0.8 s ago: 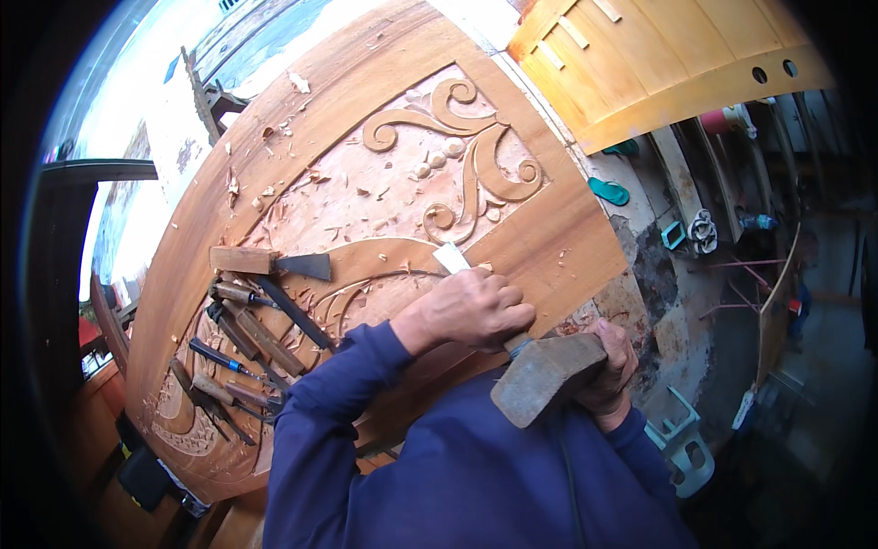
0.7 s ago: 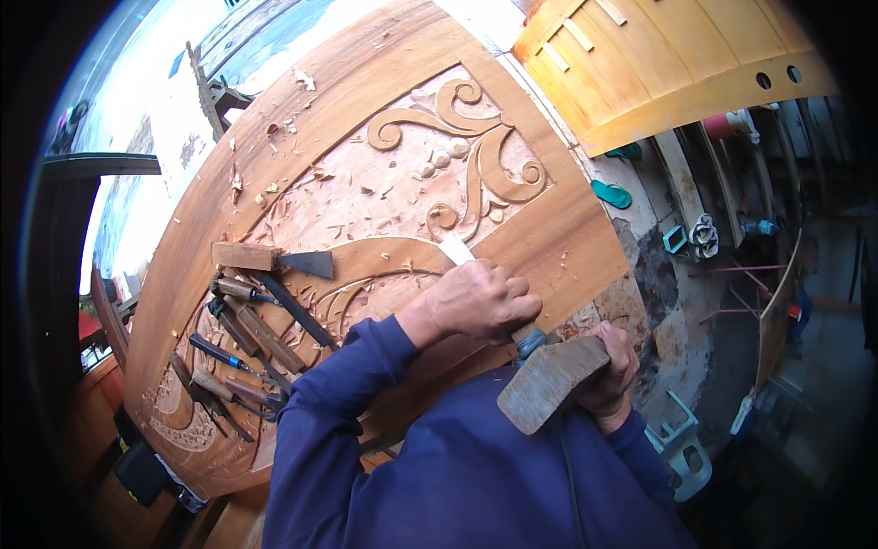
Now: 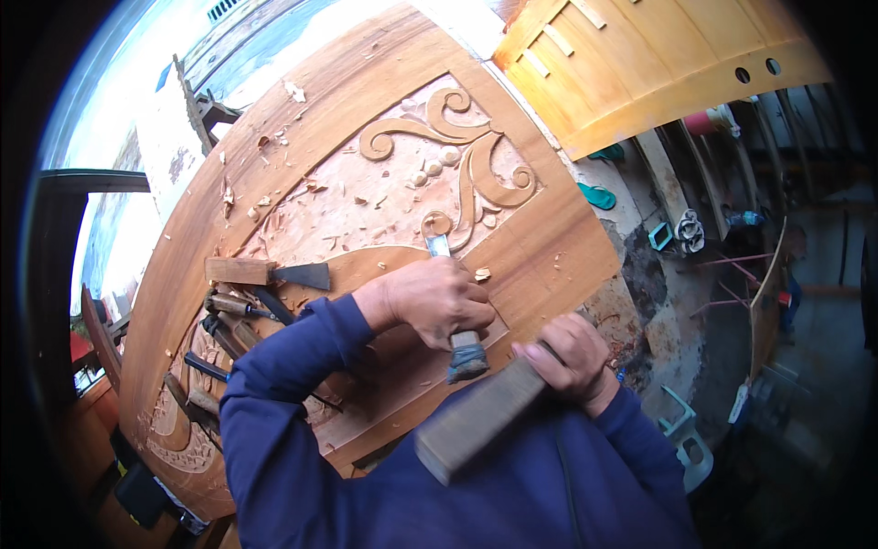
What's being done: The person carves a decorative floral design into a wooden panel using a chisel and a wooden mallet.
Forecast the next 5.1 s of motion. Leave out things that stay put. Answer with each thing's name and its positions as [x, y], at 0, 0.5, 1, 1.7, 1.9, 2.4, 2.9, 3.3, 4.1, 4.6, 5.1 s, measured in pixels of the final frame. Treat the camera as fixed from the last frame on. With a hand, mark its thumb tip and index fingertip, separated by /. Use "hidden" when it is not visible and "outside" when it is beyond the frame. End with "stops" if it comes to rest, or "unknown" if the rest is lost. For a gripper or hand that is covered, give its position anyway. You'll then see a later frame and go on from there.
wide flat chisel with wrapped handle end: [454, 307] [518, 284] [510, 272] [461, 353] [463, 353] [477, 326] [578, 249] [558, 140] [494, 104] [489, 101] [483, 105]
dark wooden block mallet: [497, 408] [589, 374] [611, 308] [614, 246] [598, 225] [620, 183] [637, 141] [666, 138] [609, 50] [582, 17] [513, 31]
left hand: [466, 333]/[464, 317] [551, 295]/[543, 291] [541, 269]/[529, 269] [484, 349]/[485, 286] [485, 346]/[485, 284] [493, 300]/[455, 265] [609, 229]/[581, 201] [617, 123]/[572, 94] [542, 65]/[493, 59] [533, 60]/[486, 57] [518, 61]/[475, 59]
right hand: [535, 345]/[526, 337] [555, 358]/[602, 328] [558, 327]/[609, 286] [590, 291]/[591, 271] [585, 271]/[583, 249] [628, 245]/[610, 213] [639, 197]/[633, 168] [655, 180]/[652, 159] [612, 87]/[608, 56] [586, 59]/[581, 26] [545, 71]/[521, 27]

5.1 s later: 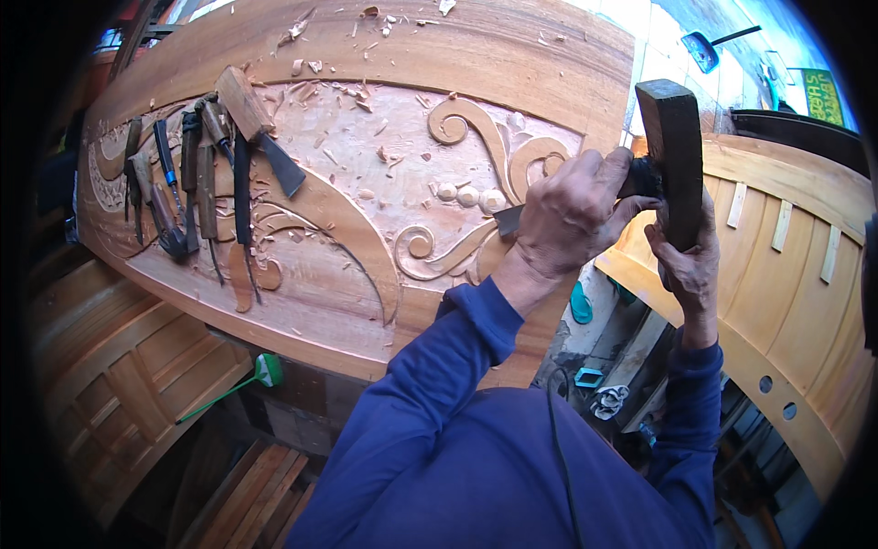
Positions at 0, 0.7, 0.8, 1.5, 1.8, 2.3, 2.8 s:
wide flat chisel with wrapped handle end: [576, 198] [572, 190] [572, 191] [563, 186] [558, 183] [552, 183] [543, 178]
dark wooden block mallet: [678, 172] [684, 146] [693, 143] [685, 122] [676, 113] [629, 102] [655, 88]
left hand: [648, 206]/[621, 159] [638, 190]/[611, 147] [638, 189]/[610, 146] [627, 179]/[600, 138] [620, 173]/[594, 131] [612, 169]/[586, 125] [603, 158]/[573, 115]
right hand: [655, 228]/[686, 177] [658, 199]/[684, 149] [661, 194]/[688, 148] [649, 179]/[670, 122] [650, 168]/[672, 117] [632, 172]/[643, 100] [635, 151]/[651, 84]

